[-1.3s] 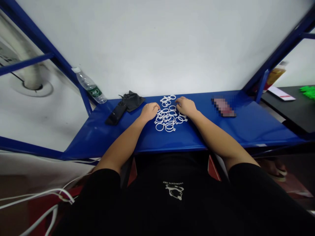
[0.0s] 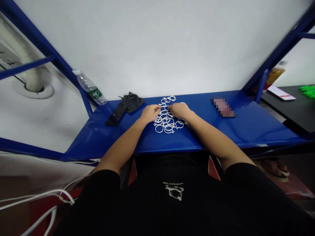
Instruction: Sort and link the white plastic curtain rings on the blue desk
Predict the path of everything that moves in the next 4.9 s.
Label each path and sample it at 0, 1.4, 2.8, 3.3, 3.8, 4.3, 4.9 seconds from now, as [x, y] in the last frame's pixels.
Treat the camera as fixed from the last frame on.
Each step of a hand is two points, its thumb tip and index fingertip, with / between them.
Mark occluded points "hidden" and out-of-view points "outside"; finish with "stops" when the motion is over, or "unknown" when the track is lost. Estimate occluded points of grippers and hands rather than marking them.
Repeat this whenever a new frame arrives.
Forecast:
white plastic curtain ring: hidden [164, 109] [157, 104] [157, 105] [158, 103] [158, 107] hidden
right hand: [171, 110]/[168, 111] [181, 98]/[177, 97] [173, 115]/[167, 111] [172, 112]/[167, 107] [173, 105]/[169, 105] [175, 105]/[169, 106] [173, 103]/[169, 99]

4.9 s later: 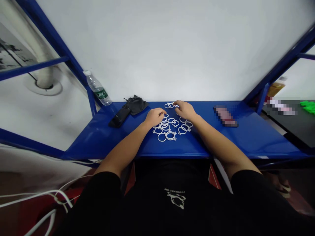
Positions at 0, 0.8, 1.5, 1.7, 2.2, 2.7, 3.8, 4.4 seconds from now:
white plastic curtain ring: [176, 105] [172, 106] [170, 111] [172, 114] [173, 115] [178, 109] [181, 105] hidden
left hand: [161, 114]/[167, 114] [163, 114]/[168, 115] [167, 112]/[170, 107] [168, 114]/[171, 112] [168, 115]/[170, 114] [163, 115]/[166, 116] [169, 114]/[171, 112] [164, 117]/[168, 116]
right hand: [176, 108]/[172, 104] [172, 111]/[170, 107] [169, 116]/[170, 112] [170, 117]/[173, 113] [168, 118]/[171, 115] [174, 108]/[173, 105] [184, 107]/[182, 110] [174, 108]/[169, 106]

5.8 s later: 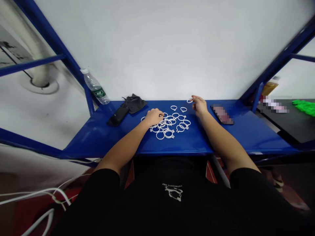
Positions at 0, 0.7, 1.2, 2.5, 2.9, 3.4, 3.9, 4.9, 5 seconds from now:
white plastic curtain ring: [164, 115] [163, 112] [161, 107] [161, 109] [162, 110] [163, 111] [163, 113] hidden hidden
left hand: [161, 116]/[164, 117] [162, 117]/[163, 117] [162, 111]/[164, 110] [159, 110]/[163, 109] [161, 111]/[165, 109] stops
right hand: [192, 97]/[192, 96] [192, 100]/[192, 100] [181, 108]/[179, 103] [174, 114]/[172, 112] stops

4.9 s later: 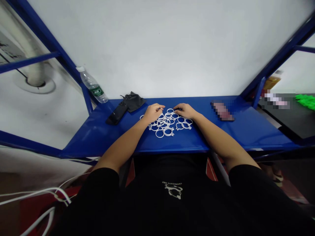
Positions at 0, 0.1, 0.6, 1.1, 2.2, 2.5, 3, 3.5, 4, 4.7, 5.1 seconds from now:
white plastic curtain ring: [170, 111] [170, 111] [170, 111] [171, 109] [167, 109] [166, 108] [167, 105] [179, 103] [176, 102] stops
white plastic curtain ring: hidden hidden hidden hidden hidden hidden hidden [180, 111] [180, 111] [175, 106] [167, 109]
left hand: [160, 109]/[165, 107] [160, 109]/[165, 108] [160, 111]/[166, 109] [157, 104]/[158, 106] [166, 110]/[167, 109] [166, 109]/[167, 110] [166, 108]/[167, 105] [168, 116]/[168, 113] [168, 116]/[168, 113] [167, 112]/[169, 111] [168, 110]/[168, 112]
right hand: [174, 111]/[172, 110] [174, 111]/[172, 110] [175, 111]/[171, 110] [174, 112]/[173, 113] [167, 110]/[165, 110] [167, 111]/[167, 111] [170, 106]/[170, 107] [183, 105]/[182, 105] [183, 108]/[178, 106] [173, 109]/[172, 109] [168, 109]/[168, 110]

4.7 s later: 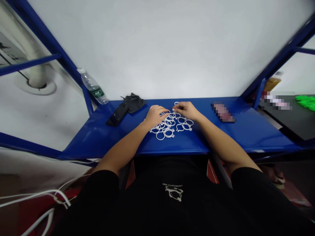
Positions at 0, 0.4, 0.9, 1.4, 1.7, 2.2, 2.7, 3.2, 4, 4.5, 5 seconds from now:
white plastic curtain ring: [175, 108] [168, 110] [167, 112] [177, 108] [182, 106] [180, 102] stops
white plastic curtain ring: hidden hidden hidden [177, 115] [177, 115] [175, 114] [172, 112] [169, 115] [185, 105] [174, 106] [174, 106]
right hand: [173, 110]/[172, 110] [168, 110]/[168, 111] [168, 113]/[168, 114] [185, 105]/[182, 106] [182, 107]/[179, 106] [176, 113]/[172, 111] [171, 113]/[169, 113] [168, 114]/[168, 114] [190, 105]/[189, 105] [178, 112]/[173, 110] [174, 112]/[173, 114]

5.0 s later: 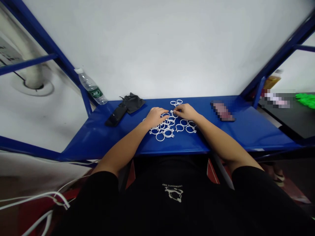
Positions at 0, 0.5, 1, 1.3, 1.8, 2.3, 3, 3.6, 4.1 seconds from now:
white plastic curtain ring: [174, 114] [169, 113] [169, 111] [175, 105] [177, 105] stops
white plastic curtain ring: [184, 123] [184, 123] [184, 123] [184, 123] [184, 123] [183, 121] [169, 111] [169, 115] [168, 111]
right hand: [174, 112]/[173, 113] [170, 113]/[168, 114] [169, 113]/[167, 112] [176, 110]/[172, 109] [176, 112]/[172, 110] [183, 121]/[183, 119] [168, 113]/[168, 113] [169, 114]/[167, 116] [171, 109]/[170, 110]

